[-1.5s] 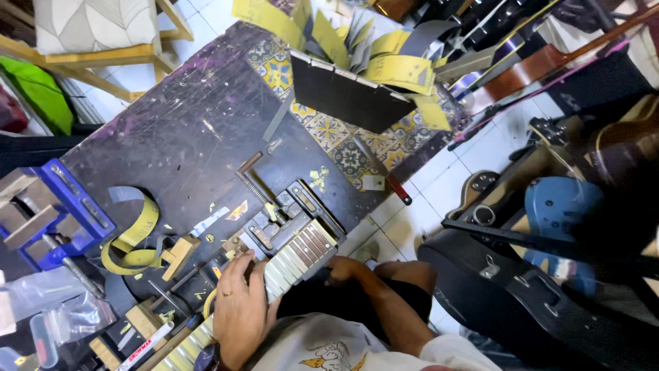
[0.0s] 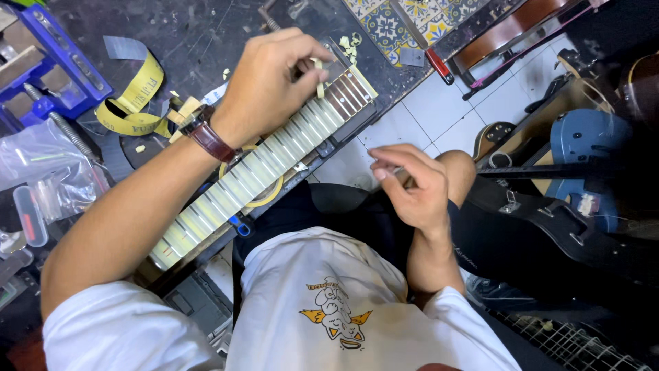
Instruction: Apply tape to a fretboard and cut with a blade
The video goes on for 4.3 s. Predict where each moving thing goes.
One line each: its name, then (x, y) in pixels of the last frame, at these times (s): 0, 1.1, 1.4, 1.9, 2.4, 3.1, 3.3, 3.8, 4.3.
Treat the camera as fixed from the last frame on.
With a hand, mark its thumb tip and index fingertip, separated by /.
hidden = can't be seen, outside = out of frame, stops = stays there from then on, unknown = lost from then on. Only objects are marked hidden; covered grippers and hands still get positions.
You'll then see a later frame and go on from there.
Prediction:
narrow strip of masking tape: (320, 80) (363, 131) (359, 101) (364, 92) (363, 89) (350, 94) stops
left hand: (330, 71)/(331, 62) (369, 138)/(354, 111) (343, 88)/(355, 87) (360, 70)/(363, 71) (349, 71)/(360, 67) (328, 72)/(341, 66) (330, 70)/(338, 70) stops
right hand: (376, 167)/(372, 153) (356, 119)/(368, 117) (367, 106)/(371, 101) (366, 111)/(382, 88) (370, 102)/(371, 107) (368, 113)/(366, 117) stops

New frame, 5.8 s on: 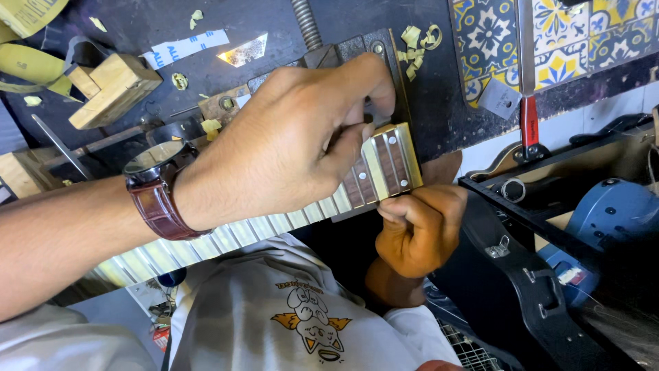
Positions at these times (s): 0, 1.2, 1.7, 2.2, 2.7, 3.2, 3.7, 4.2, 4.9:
narrow strip of masking tape: (375, 169) (376, 169) (374, 170) (373, 179) (375, 185) (375, 166) stops
bunch of crumpled tape scraps: (417, 47) (417, 47) (417, 47) (417, 47) (417, 47) (417, 47) (417, 47) (424, 25) outside
left hand: (338, 124)/(374, 113) (337, 126)/(371, 113) (340, 124)/(364, 110) (384, 194)/(334, 155) (379, 185)/(336, 152) (238, 260)/(180, 211) (147, 237)/(130, 213) (145, 236)/(141, 222) (117, 257)/(122, 243)
right hand: (393, 205)/(387, 202) (392, 204)/(387, 200) (386, 191)/(382, 201) (419, 217)/(423, 210) (422, 227)/(425, 211) (362, 256)/(373, 189) (518, 32)/(500, 21) (448, 2)/outside outside

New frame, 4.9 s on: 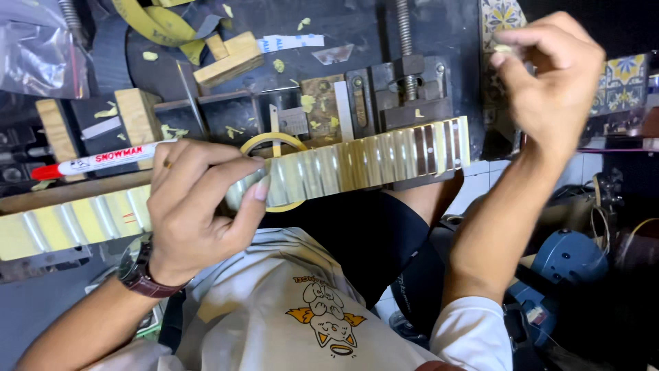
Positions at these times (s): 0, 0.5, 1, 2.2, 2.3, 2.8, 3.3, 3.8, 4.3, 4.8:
bunch of crumpled tape scraps: (501, 49) (310, 101) (319, 118) (271, 56) (262, 67) (199, 113) (148, 118) (97, 111) (157, 114) (152, 96)
left hand: (260, 176)/(259, 169) (206, 218)/(218, 199) (199, 206)/(203, 197) (181, 205)/(194, 195) (183, 202)/(191, 197) (173, 203)/(180, 203) (152, 215)/(167, 209) (143, 207)/(162, 205) (137, 207)/(158, 210) (128, 207)/(155, 211)
right hand: (495, 46)/(495, 35) (319, 107)/(303, 91) (340, 105)/(318, 111) (285, 43)/(273, 46) (271, 68)/(265, 59) (204, 109)/(206, 100) (142, 87)/(141, 104) (94, 102)/(88, 99) (146, 101)/(147, 106) (123, 40)/(137, 42)

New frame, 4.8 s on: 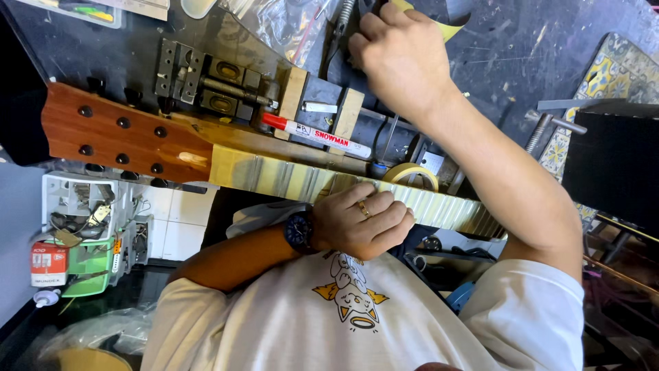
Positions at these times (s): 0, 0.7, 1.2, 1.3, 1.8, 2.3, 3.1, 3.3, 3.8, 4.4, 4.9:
roll of yellow masking tape: (410, 188) (410, 188) (410, 188) (410, 188) (410, 188) (410, 188) (410, 188) (410, 188) (418, 253) (437, 290) (435, 288)
bunch of crumpled tape scraps: (362, 99) (352, 69) stops
left hand: (413, 215)/(403, 216) (409, 218)/(400, 219) (384, 275)/(377, 267) (372, 302)/(385, 275) (349, 315)/(388, 278) (370, 324)/(393, 305) (394, 234)/(410, 229) (390, 232)/(394, 227) (419, 285)/(411, 279) (440, 289)/(447, 265) (435, 269)/(425, 267)
right hand: (361, 45)/(372, 54) (385, 67)/(386, 66) (373, 56)/(357, 41) (363, 62)/(352, 52) (370, 57)/(360, 49) (521, 107)/(528, 93) (512, 261)/(508, 249) (480, 284)/(476, 275) (433, 289)/(414, 257) (410, 308)/(412, 299) (443, 314)/(446, 294)

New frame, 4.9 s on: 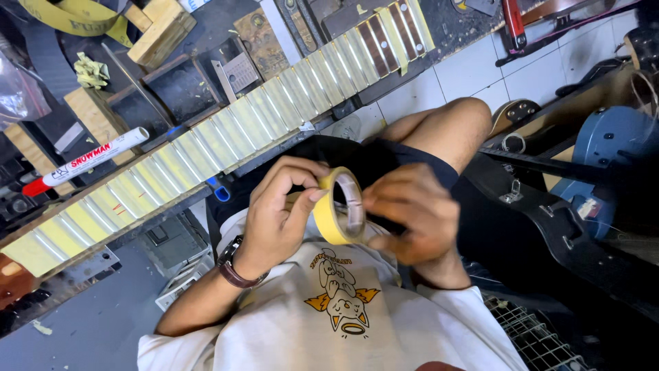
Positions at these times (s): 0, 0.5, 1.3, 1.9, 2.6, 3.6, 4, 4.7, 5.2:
roll of yellow masking tape: (339, 206) (334, 211) (304, 222) (287, 234) (277, 253) (309, 232) (321, 199) (305, 186) (300, 186)
narrow strip of masking tape: (392, 39) (392, 39) outside outside outside (222, 3) stops
wide strip of masking tape: hidden hidden hidden hidden hidden (278, 199) (266, 149) (265, 140) (264, 137)
left hand: (320, 185)/(319, 190) (309, 185)/(308, 192) (277, 197)/(282, 199) (266, 207)/(274, 208) (252, 224)/(258, 226) (257, 185)/(249, 185) (247, 122)/(221, 132) (323, 208)/(314, 198) (315, 199)/(308, 208)
right hand: (364, 231)/(368, 201) (412, 68)/(412, 76) outside outside outside (325, 270)/(336, 246) (323, 225)/(330, 211) (333, 154)/(328, 143) (328, 139)/(329, 121)

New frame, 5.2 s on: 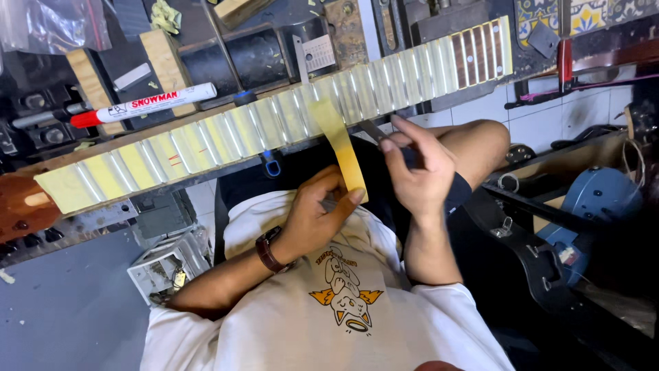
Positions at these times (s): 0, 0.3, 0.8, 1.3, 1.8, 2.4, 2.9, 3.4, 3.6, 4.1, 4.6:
roll of yellow masking tape: (352, 177) (361, 183) (366, 185) (373, 201) (374, 192) (453, 175) (523, 58) stops
wide strip of masking tape: (331, 122) (334, 122) (330, 123) (334, 124) (334, 124) (334, 124) (337, 124) (337, 132) (367, 137) (445, 76) (443, 76)
thin dark cutter blade: (375, 132) (388, 150) (327, 156) (371, 123) hidden hidden hidden hidden hidden hidden hidden
left hand: (362, 193)/(351, 200) (374, 204)/(362, 209) (379, 213)/(366, 217) (382, 230)/(365, 233) (390, 227)/(388, 221) (388, 246)/(388, 204) (329, 101)/(315, 91) (332, 103)/(315, 106) (371, 98)/(351, 102) (464, 24)/(441, 29) (459, 19)/(437, 25)
right hand: (386, 138)/(393, 121) (415, 164)/(404, 163) (350, 168)/(346, 159) (393, 121)/(383, 121) (403, 198)/(411, 137) (450, 199)/(496, 134) (501, 85)/(568, 19) (353, 146)/(352, 151) (394, 153)/(390, 153) (466, 89)/(466, 89) (466, 86)/(471, 88)

